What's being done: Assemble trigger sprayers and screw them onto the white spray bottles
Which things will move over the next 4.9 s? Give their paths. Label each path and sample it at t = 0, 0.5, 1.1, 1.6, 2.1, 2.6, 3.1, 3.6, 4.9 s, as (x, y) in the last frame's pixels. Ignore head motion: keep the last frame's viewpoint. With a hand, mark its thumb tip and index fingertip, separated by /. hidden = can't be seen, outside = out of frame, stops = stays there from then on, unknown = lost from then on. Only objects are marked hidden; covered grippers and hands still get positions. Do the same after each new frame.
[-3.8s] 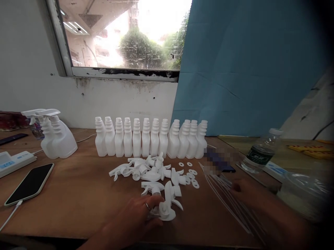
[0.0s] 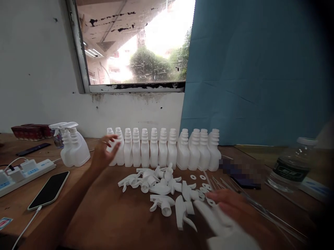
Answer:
white trigger sprayer: hidden hidden (279, 176) (248, 180) (177, 161) (169, 166) (170, 169) (170, 169) (173, 169)
white spray bottle: (111, 149) (112, 149) (115, 154) (146, 197) (170, 219) (165, 222) (163, 226) (164, 227) (167, 233)
thin clear dip tube: hidden hidden (179, 164) (200, 189) hidden hidden hidden hidden hidden
left hand: (120, 146)/(118, 139) (114, 140)/(108, 137) (127, 155)/(131, 147) (154, 205)/(166, 178) (174, 209)/(172, 179) (159, 185)/(150, 154) (166, 163)/(162, 159) stops

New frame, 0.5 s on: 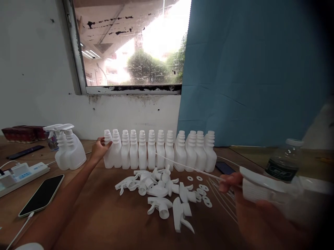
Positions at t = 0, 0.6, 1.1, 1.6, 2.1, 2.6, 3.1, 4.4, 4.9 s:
white trigger sprayer: hidden (269, 176) (241, 180) (174, 162) (166, 167) (167, 170) (168, 170) (170, 170) (166, 172)
white spray bottle: (109, 151) (113, 156) (143, 198) (167, 220) (162, 223) (160, 227) (161, 227) (165, 233) (164, 233)
thin clear dip tube: hidden (176, 165) (196, 189) hidden hidden hidden hidden hidden hidden
left hand: (111, 141)/(105, 138) (124, 156)/(129, 148) (151, 206)/(163, 179) (171, 210)/(169, 180) (157, 186)/(147, 155) (163, 164)/(159, 160) (162, 164)/(158, 160) (162, 163)/(159, 159) (139, 181)/(148, 185)

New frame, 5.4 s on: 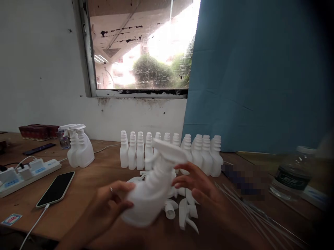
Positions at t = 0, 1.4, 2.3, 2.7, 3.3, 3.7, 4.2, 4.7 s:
white trigger sprayer: (169, 153) (89, 129) stops
white spray bottle: (147, 198) (95, 150) stops
white trigger sprayer: (135, 183) (135, 183) (139, 183) (139, 181) (177, 224) (176, 222) (177, 227) (180, 232)
small white ring gasket: hidden hidden hidden (210, 195) (179, 223) hidden hidden hidden
left hand: (133, 200)/(133, 190) (94, 156)/(88, 152) (135, 193)/(141, 179) (133, 185)/(136, 178) (171, 240)/(172, 211) (170, 240)/(172, 228) (169, 244)/(178, 235) (165, 242)/(171, 232)
right hand: (193, 189)/(182, 165) (211, 200)/(204, 197) (214, 202)/(210, 204) (216, 197)/(212, 200) (187, 229)/(181, 230) (182, 239)/(174, 230) (173, 240)/(171, 229) (193, 224)/(186, 211)

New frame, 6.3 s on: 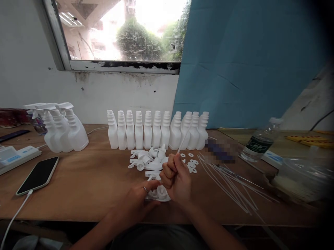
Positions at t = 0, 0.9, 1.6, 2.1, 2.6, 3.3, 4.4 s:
white trigger sprayer: (159, 194) (157, 196) (158, 195) (163, 189) (196, 170) (273, 125) (270, 123)
white spray bottle: (113, 131) (113, 131) (113, 131) (113, 131) (113, 131) (106, 112) (128, 130)
thin clear dip tube: (183, 142) (171, 147) (165, 150) (158, 164) (173, 148) (197, 121) (189, 121)
left hand: (156, 203)/(160, 184) (157, 202)/(160, 190) (158, 203)/(162, 189) (158, 196)/(157, 178) (120, 113)/(118, 110) (115, 114)/(115, 106) (138, 132)/(145, 123)
right hand: (179, 153)/(176, 172) (168, 157)/(166, 175) (166, 158)/(165, 174) (177, 175)/(176, 149) unknown

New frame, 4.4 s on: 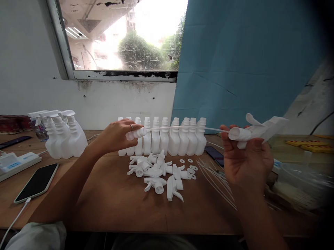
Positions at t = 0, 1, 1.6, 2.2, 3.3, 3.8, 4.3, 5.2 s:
white trigger sprayer: (258, 131) (178, 128) (166, 143) (167, 143) (167, 145) (165, 143) (172, 148) (79, 114)
white spray bottle: (127, 136) (157, 183) (162, 188) (162, 190) (162, 191) (163, 192) (166, 198) (88, 139)
left hand: (137, 139)/(144, 129) (172, 170)/(178, 160) (166, 177)/(164, 167) (159, 144)/(162, 137) (160, 145)/(162, 139) (152, 151)/(154, 133) (153, 207)/(152, 185) (89, 145)/(80, 146)
right hand: (258, 137)/(246, 130) (179, 135)/(175, 129) (165, 151)/(164, 146) (168, 152)/(160, 153) (164, 156)/(161, 150) (163, 156)/(157, 161) (159, 166)/(152, 169) (201, 169)/(196, 166)

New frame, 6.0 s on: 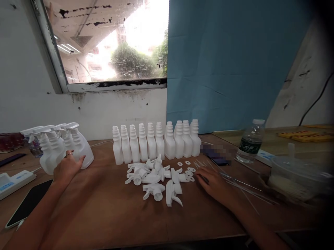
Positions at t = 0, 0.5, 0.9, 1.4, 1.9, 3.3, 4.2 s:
white trigger sprayer: (154, 190) (155, 192) (156, 201) (152, 208) (154, 209) (157, 207) (157, 206)
small white ring gasket: hidden hidden (191, 177) (155, 203) hidden hidden hidden
left hand: (88, 153)/(78, 152) (153, 204)/(161, 191) (156, 208)/(164, 196) (155, 213)/(157, 191) (154, 215)/(158, 206) stops
right hand: (198, 175)/(195, 177) (194, 180)/(193, 183) (194, 179)/(193, 181) (161, 206)/(157, 207) (161, 211)/(157, 206) (232, 181)/(236, 186) (159, 187)/(161, 188)

